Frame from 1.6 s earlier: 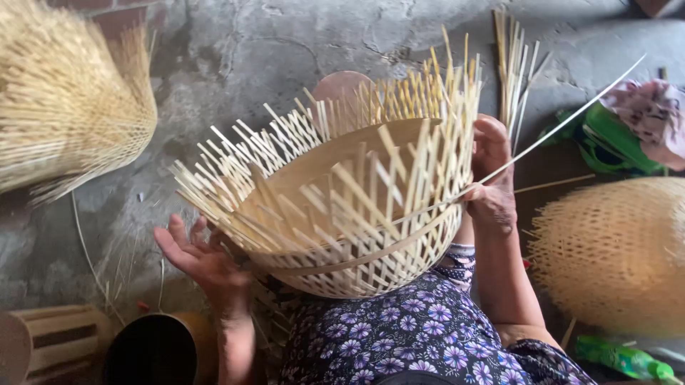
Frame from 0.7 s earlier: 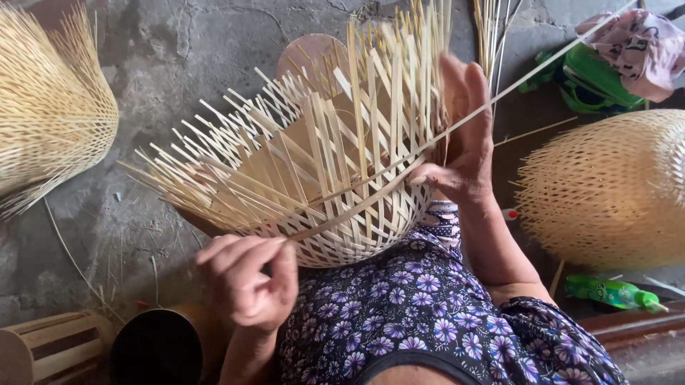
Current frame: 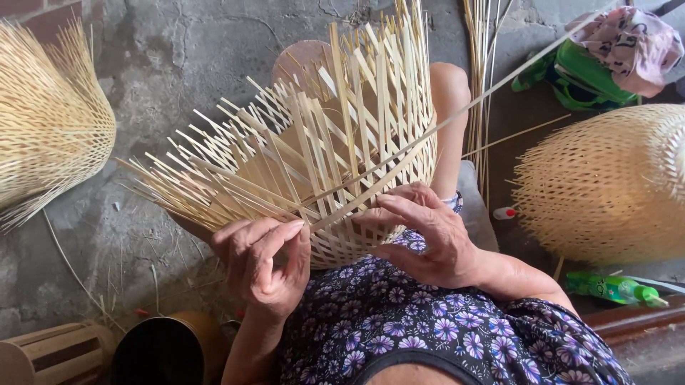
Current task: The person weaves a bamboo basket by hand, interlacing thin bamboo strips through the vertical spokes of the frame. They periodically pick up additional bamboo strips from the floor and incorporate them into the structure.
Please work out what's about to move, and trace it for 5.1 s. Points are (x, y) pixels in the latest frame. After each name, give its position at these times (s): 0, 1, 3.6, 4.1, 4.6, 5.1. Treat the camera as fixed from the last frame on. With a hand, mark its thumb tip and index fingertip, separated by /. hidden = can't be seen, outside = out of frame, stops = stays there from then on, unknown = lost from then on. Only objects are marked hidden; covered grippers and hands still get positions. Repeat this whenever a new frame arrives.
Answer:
partly woven bamboo basket: (310, 169) (312, 192) (307, 184) (298, 166) (301, 160) (302, 157)
long thin bamboo strip: (415, 143) (436, 148) (407, 115) (409, 116) (414, 103) (376, 128)
left hand: (304, 220)/(293, 224) (305, 247)/(289, 257) (230, 243)/(153, 194) (240, 241)/(153, 179) (247, 239)/(130, 207) (269, 197)/(258, 183)
right hand: (374, 256)/(382, 194) (389, 263)/(384, 237) (417, 160)/(406, 54) (408, 138)/(405, 40) (417, 144)/(445, 11) (345, 146)/(327, 119)

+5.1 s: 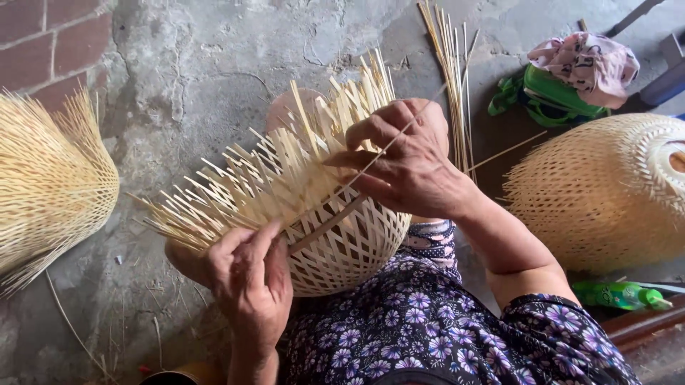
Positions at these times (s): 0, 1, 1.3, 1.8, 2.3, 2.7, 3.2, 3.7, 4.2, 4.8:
partly woven bamboo basket: (305, 198) (294, 198) (297, 196) (294, 199) (288, 200) (293, 199) (293, 199) (284, 203) (289, 200) (293, 201)
long thin bamboo strip: (369, 165) (418, 162) (430, 157) (434, 177) (415, 172) (435, 159) (432, 154) (407, 231) (429, 163) (413, 94)
left hand: (278, 236)/(267, 224) (297, 230)/(284, 223) (296, 228)/(284, 222) (298, 229)/(282, 221) (297, 229)/(284, 222) (296, 229)/(285, 223) (296, 227)/(284, 220) (315, 229)/(287, 230) (304, 226)/(293, 226) (297, 210)/(274, 210)
right hand: (343, 184)/(324, 163) (326, 191)/(320, 171) (321, 185)/(326, 171) (315, 198)/(306, 178) (312, 199)/(311, 185) (312, 198)/(314, 185) (304, 209)/(299, 186) (310, 210)/(309, 189) (326, 247)/(316, 243) (339, 177)/(349, 161)

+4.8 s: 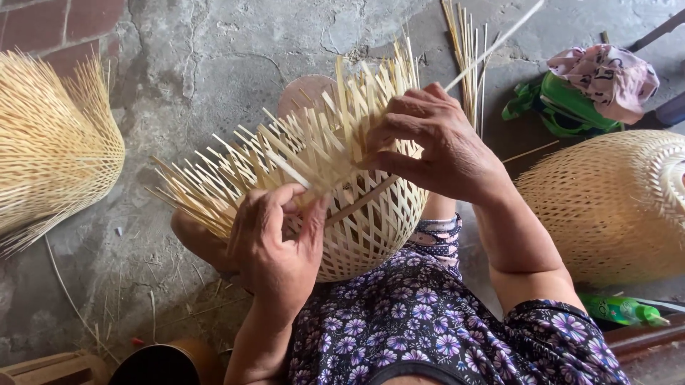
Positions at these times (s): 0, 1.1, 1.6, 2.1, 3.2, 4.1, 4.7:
partly woven bamboo basket: (315, 184) (318, 181) (328, 180) (340, 173) (323, 169) (307, 182) (309, 181)
long thin bamboo strip: (447, 88) (369, 161) stops
left hand: (318, 194)/(295, 191) (317, 180)/(297, 183) (311, 179)/(291, 180) (336, 172)/(312, 189) (310, 230)/(280, 220) (314, 219)/(300, 230) (319, 230)/(311, 246)

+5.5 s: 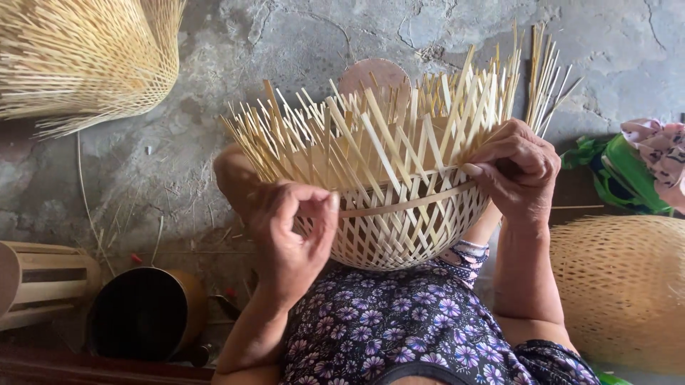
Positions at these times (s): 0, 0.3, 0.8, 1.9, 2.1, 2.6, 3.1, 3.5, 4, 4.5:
partly woven bamboo basket: (377, 173) (375, 171) (376, 178) (391, 171) (389, 173) (383, 173) (384, 171) (387, 169) (393, 166) (395, 166)
left hand: (332, 196)/(322, 200) (345, 190)/(329, 204) (332, 191)/(321, 198) (336, 174)/(311, 134) (338, 186)/(326, 179) (347, 177)/(328, 151) (354, 180)/(339, 169) (368, 178)/(362, 172) (382, 168)/(376, 151) (396, 171)/(386, 156)

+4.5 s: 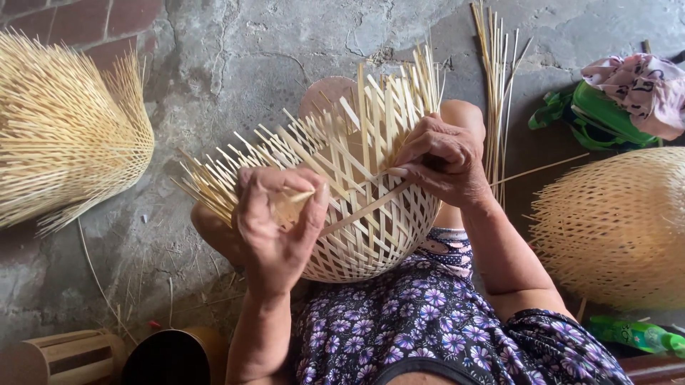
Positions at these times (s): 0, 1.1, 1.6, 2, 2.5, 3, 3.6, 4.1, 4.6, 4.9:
partly woven bamboo basket: (326, 182) (342, 179) (332, 181) (333, 187) (332, 181) (342, 177) (354, 179) (351, 176) (342, 181) (332, 180)
long thin bamboo strip: (387, 172) (378, 171) (379, 173) (446, 151) (449, 160) (468, 155) (500, 172) (495, 173) (493, 184) (454, 215)
left hand: (325, 188)/(309, 177) (350, 174)/(335, 151) (287, 238)/(273, 230) (216, 231)/(206, 212) (224, 227)/(205, 207) (340, 229)/(333, 205) (344, 222)/(339, 211) (345, 222)/(336, 209) (344, 218)/(335, 210) (345, 215)/(335, 208)
right hand: (391, 173)/(404, 163) (384, 172)/(401, 163) (385, 173)/(397, 159) (469, 130)/(451, 121) (443, 152)/(445, 116) (414, 162)/(417, 150) (389, 171)/(386, 151) (395, 179)/(394, 166) (377, 182)/(381, 169) (350, 191)/(346, 162)

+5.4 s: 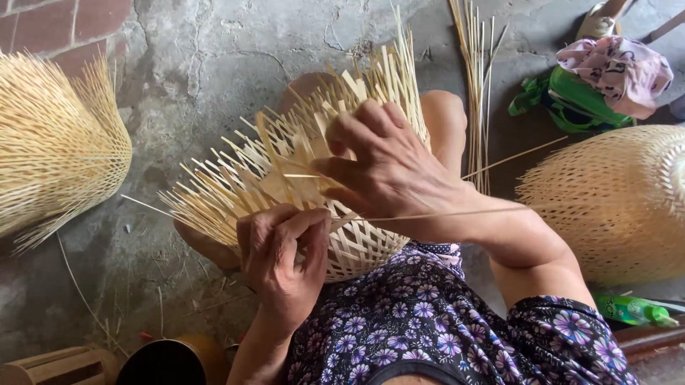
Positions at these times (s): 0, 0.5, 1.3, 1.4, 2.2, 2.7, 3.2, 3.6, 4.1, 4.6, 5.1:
long thin bamboo strip: (439, 215) (463, 216) (429, 302) (462, 236) (428, 95) (417, 126) (371, 170) (376, 168) (376, 172) (372, 172) (430, 142)
left hand: (327, 217)/(317, 213) (324, 218)/(315, 218) (313, 221)/(299, 219) (312, 216)/(295, 217) (302, 202)/(292, 210) (306, 194)/(290, 202) (319, 186)/(303, 194) (297, 232)/(256, 224) (327, 234)/(299, 221) (248, 244)/(231, 227) (203, 251)/(188, 220)
right hand: (323, 196)/(311, 172) (323, 194)/(325, 171) (326, 211)/(318, 192) (326, 216)/(317, 207) (367, 161)/(379, 148) (371, 172)/(387, 157) (372, 167)/(390, 157) (375, 169)/(394, 157) (376, 175)/(394, 161) (374, 173)/(393, 159) (448, 113)/(430, 96)

